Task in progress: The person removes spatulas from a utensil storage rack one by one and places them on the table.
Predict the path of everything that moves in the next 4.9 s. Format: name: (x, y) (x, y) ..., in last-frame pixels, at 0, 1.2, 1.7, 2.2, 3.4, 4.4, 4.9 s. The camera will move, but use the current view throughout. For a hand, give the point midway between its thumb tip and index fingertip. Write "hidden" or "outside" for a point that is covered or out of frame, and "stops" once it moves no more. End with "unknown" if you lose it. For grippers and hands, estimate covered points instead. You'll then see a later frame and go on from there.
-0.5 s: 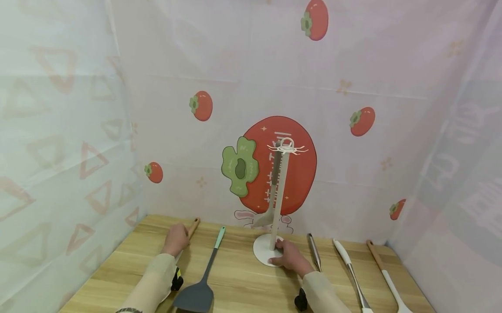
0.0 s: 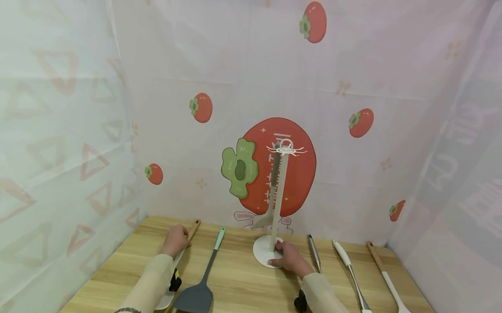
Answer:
white spatula with gray handle: (272, 190) (272, 190) (272, 190) (272, 190) (263, 191) (255, 191) (247, 193)
left hand: (184, 241) (199, 220) (229, 199) (255, 188) (263, 180) (254, 176) (247, 178)

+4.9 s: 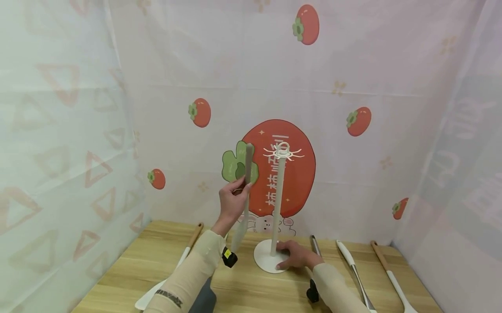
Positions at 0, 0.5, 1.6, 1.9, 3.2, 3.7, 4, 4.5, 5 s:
white spatula with gray handle: (246, 195) (236, 197) (215, 212) (205, 215) (172, 231) (165, 231) (163, 231) (156, 237) (154, 238)
left hand: (246, 180) (235, 182) (216, 189) (207, 190) (178, 205) (171, 207) (169, 208) (163, 214) (159, 218)

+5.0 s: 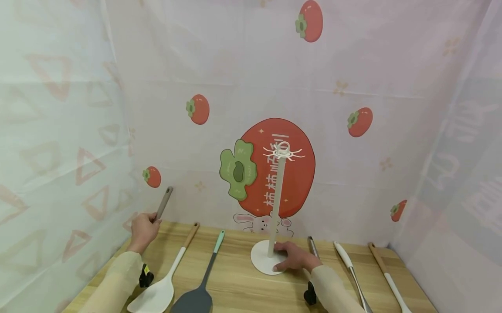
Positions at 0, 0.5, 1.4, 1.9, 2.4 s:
white spatula with gray handle: (148, 238) (149, 241) (146, 251) (144, 257) (144, 258)

